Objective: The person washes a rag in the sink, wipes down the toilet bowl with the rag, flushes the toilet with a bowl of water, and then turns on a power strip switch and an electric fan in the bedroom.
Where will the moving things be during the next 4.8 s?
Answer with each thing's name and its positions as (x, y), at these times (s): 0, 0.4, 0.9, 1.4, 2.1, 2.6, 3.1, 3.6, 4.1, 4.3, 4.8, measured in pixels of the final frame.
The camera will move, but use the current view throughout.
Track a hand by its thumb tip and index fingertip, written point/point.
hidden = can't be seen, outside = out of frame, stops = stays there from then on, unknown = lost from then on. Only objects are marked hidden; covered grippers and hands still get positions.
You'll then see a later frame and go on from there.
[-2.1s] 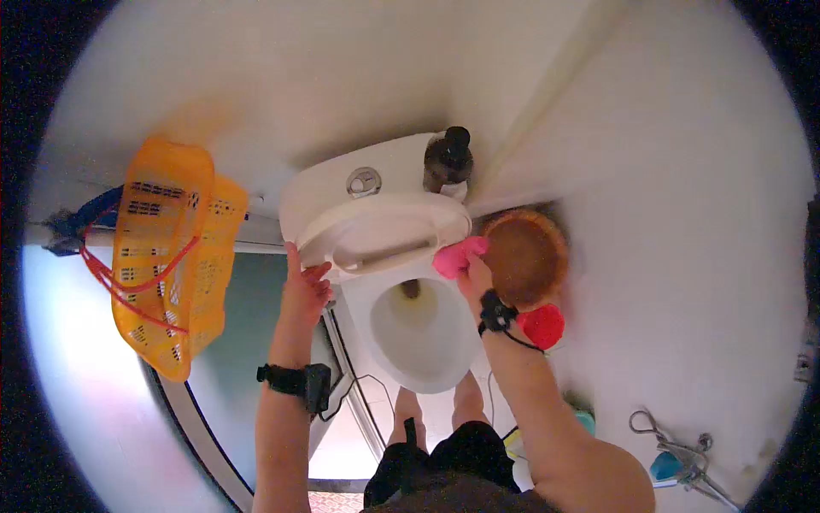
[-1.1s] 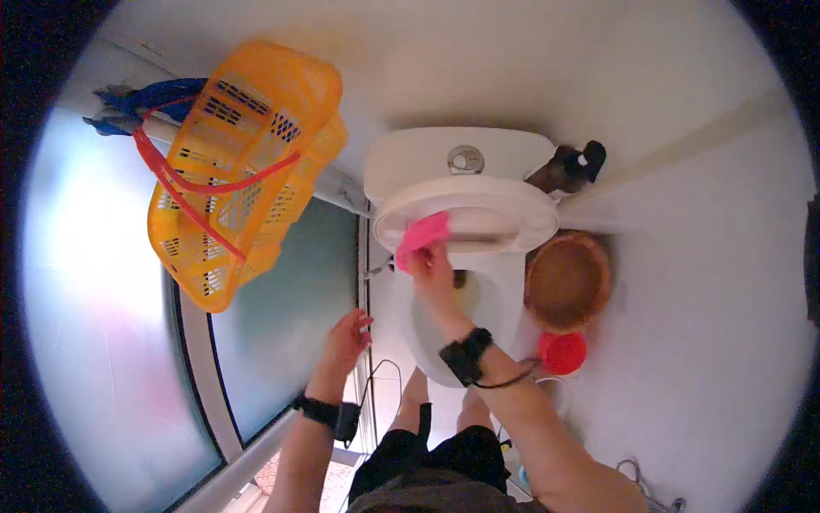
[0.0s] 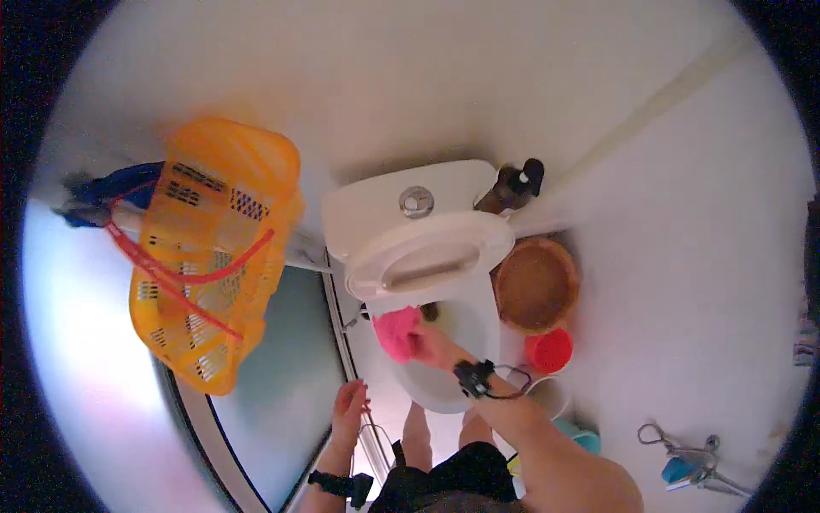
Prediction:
pink rag: (396, 332) (475, 383) (536, 436) (500, 365) (561, 294) (399, 257) (469, 268) (375, 315) (479, 372) (442, 413) (380, 320)
white toilet seat: (430, 262) (430, 262) (430, 262) (430, 262) (442, 326) (446, 351) stops
left hand: (362, 389)/(364, 383) (428, 381)/(438, 367) (515, 460)/(505, 434) (474, 413)/(439, 381) (402, 358)/(421, 341) (432, 416)/(423, 403) (435, 420)/(417, 408) (435, 421)/(420, 409) (428, 415)/(425, 410) (434, 417)/(424, 411) (407, 419)/(423, 407)
right hand: (408, 326)/(399, 326) (507, 363)/(469, 362) (568, 437)/(542, 419) (516, 344)/(512, 322) (555, 323)/(554, 285) (383, 283)/(374, 269) (463, 276)/(457, 268) (388, 326)/(371, 317) (487, 385)/(478, 378) (459, 433)/(437, 419) (375, 345)/(369, 324)

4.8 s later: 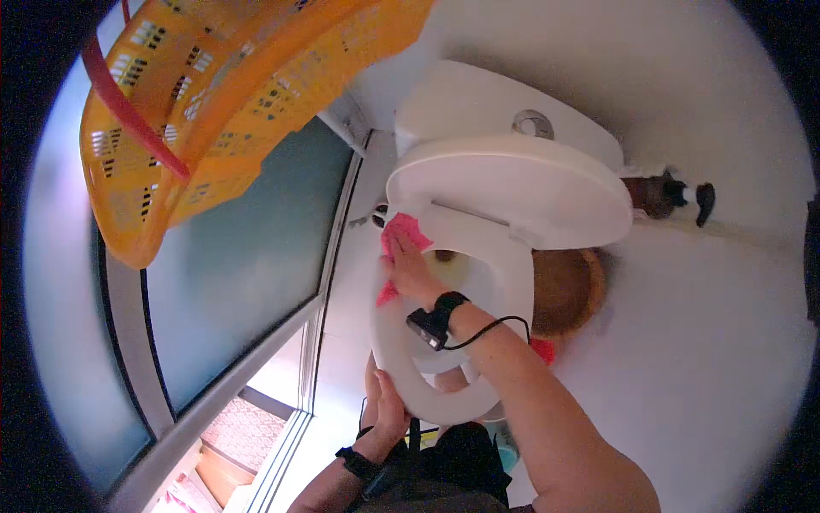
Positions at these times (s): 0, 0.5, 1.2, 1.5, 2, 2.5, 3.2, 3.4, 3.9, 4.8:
pink rag: (404, 239) (478, 363) (526, 441) (514, 424) (404, 440) (324, 419) (393, 378) (389, 398) (377, 413) (371, 421)
white toilet seat: (452, 314) (476, 303) (509, 198) stops
small red plastic bowl: (542, 351) (542, 351) (542, 351) (542, 351) (542, 351) (542, 351) (541, 352) (564, 367) (601, 324) (571, 319)
left hand: (379, 372)/(400, 362) (410, 335)/(450, 335) (518, 158)/(517, 184) (558, 375)/(547, 338) (429, 429)/(435, 422) (346, 401)/(338, 399) (399, 378)/(400, 366) (397, 389)/(396, 379) (383, 401)/(381, 392) (378, 407)/(375, 399)
right hand: (383, 265)/(388, 237) (492, 397)/(491, 372) (529, 449)/(528, 439) (503, 442)/(517, 422) (489, 472)/(495, 458) (521, 403)/(525, 397) (545, 370)/(549, 369) (568, 381)/(577, 381) (582, 314)/(597, 309) (592, 334)/(602, 328)

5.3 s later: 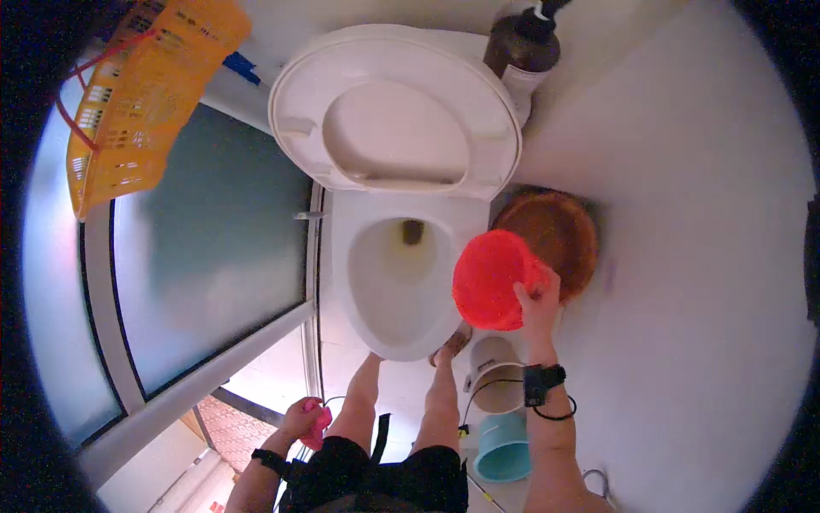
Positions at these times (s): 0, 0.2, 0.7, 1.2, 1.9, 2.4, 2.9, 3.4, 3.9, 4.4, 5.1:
pink rag: (316, 425) (318, 428) (315, 423) (321, 416) (345, 400) (383, 401) (332, 462) (240, 501) outside outside outside
small red plastic bowl: (497, 280) (494, 276) (497, 275) (575, 333) (554, 331) (538, 336) stops
left hand: (322, 410)/(321, 404) (323, 414)/(321, 407) (321, 408)/(320, 400) (328, 403)/(326, 395) (355, 388)/(350, 381) (392, 415)/(388, 392) (330, 493)/(340, 465) (241, 502)/(239, 484) outside unknown
right hand: (517, 287)/(542, 268) (490, 282)/(515, 260) (505, 272)/(532, 254) (592, 359)/(600, 356) (542, 351)/(546, 350) (517, 363)/(513, 357) (325, 478)/(333, 452) (234, 511)/(233, 494) (270, 496)/(274, 472) unknown

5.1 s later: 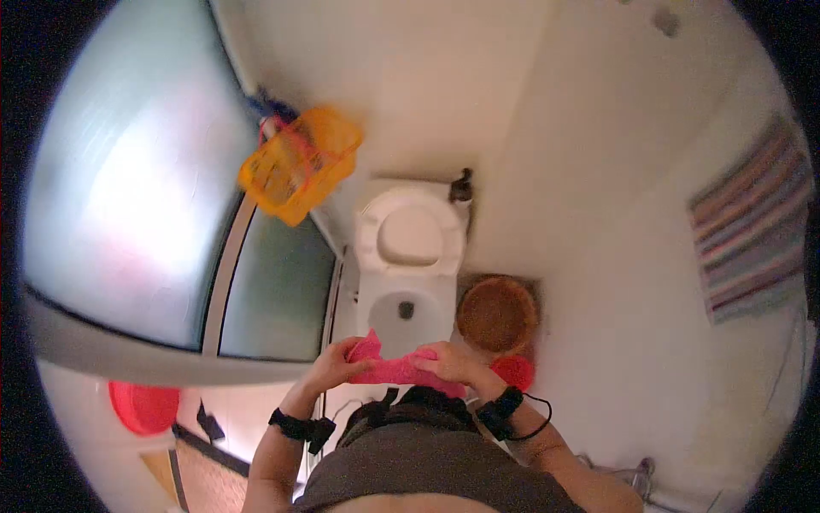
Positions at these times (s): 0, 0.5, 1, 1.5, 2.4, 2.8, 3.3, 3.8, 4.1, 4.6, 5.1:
pink rag: (398, 367) (305, 431) (289, 404) (428, 277) (386, 283) (352, 293) (387, 239) (406, 244) (442, 254) (456, 288) (434, 329)
white toilet seat: (410, 233) (410, 233) (410, 233) (410, 233) (406, 304) (405, 319) (404, 316) (403, 315) (404, 305) (409, 231) (419, 229)
left hand: (373, 360)/(372, 345) (289, 438)/(286, 429) (284, 414)/(285, 396) (341, 301)/(349, 298) (381, 307)/(402, 315) (384, 334)/(399, 343) (391, 327)/(395, 331) (390, 332)/(393, 337) (393, 308)/(397, 314) (406, 212)/(411, 208) (366, 259)/(369, 255)
right hand: (410, 364)/(412, 363) (321, 427)/(329, 420) (298, 392)/(284, 386) (440, 275)/(431, 269) (404, 311)/(391, 293) (354, 310)/(345, 293) (400, 235)/(403, 231) (389, 260)/(387, 255) (439, 266)/(437, 263) (457, 283)/(459, 279) (437, 326)/(439, 320)

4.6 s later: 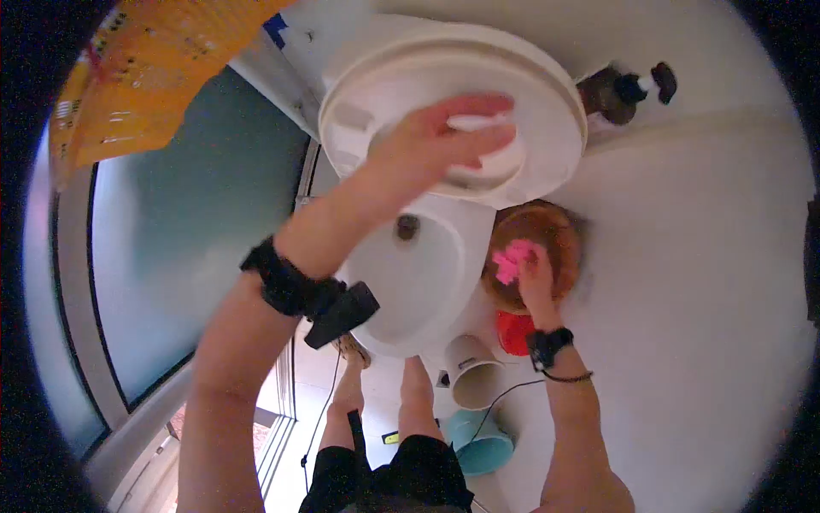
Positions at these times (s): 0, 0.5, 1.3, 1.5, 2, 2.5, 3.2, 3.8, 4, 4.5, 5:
pink rag: (512, 260) (455, 303) (333, 305) (397, 372) (296, 442) (153, 509) hidden (50, 250) (47, 234) (61, 148) (64, 143)
white toilet seat: (448, 135) (467, 134) (467, 134) (467, 134) (467, 134) (467, 134) hidden hidden hidden hidden hidden
left hand: (504, 132)/(506, 113) (344, 237)/(354, 214) (261, 397)/(268, 389) (221, 429)/(229, 419) (223, 500)/(227, 486) (155, 492)/(160, 484) (85, 432)/(83, 420) unknown
right hand: (518, 254)/(520, 244) (461, 297)/(465, 287) (336, 302)/(339, 295) (385, 376)/(386, 371) (302, 449)/(296, 431) outside/(150, 503) unknown

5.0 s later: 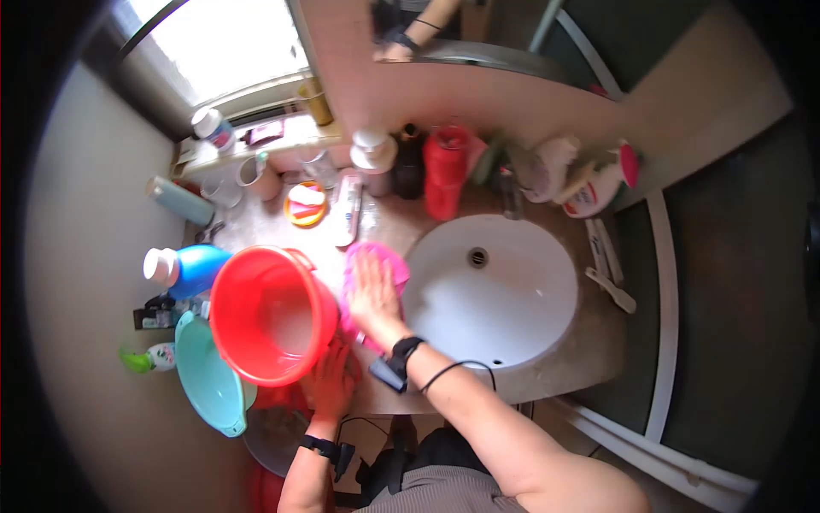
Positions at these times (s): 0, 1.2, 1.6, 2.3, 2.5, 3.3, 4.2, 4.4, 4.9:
pink rag: (374, 274) (517, 295) (521, 251) (507, 232) (506, 235) (492, 244) (502, 251) (501, 244) (507, 232)
left hand: (350, 377)/(347, 351) (535, 252)/(532, 210) (540, 220)/(551, 201) (523, 166)/(528, 166) (489, 216)/(483, 210) (480, 220)/(492, 222) (527, 232)/(524, 235) (498, 237)/(490, 229) (511, 230)/(499, 230)
right hand: (350, 288)/(359, 257) (538, 281)/(527, 270) (518, 214)/(503, 208) (515, 223)/(506, 209) (518, 216)/(507, 205) (503, 219)/(493, 218) (502, 242)/(499, 238) (506, 225)/(496, 225) (514, 266)/(514, 262)

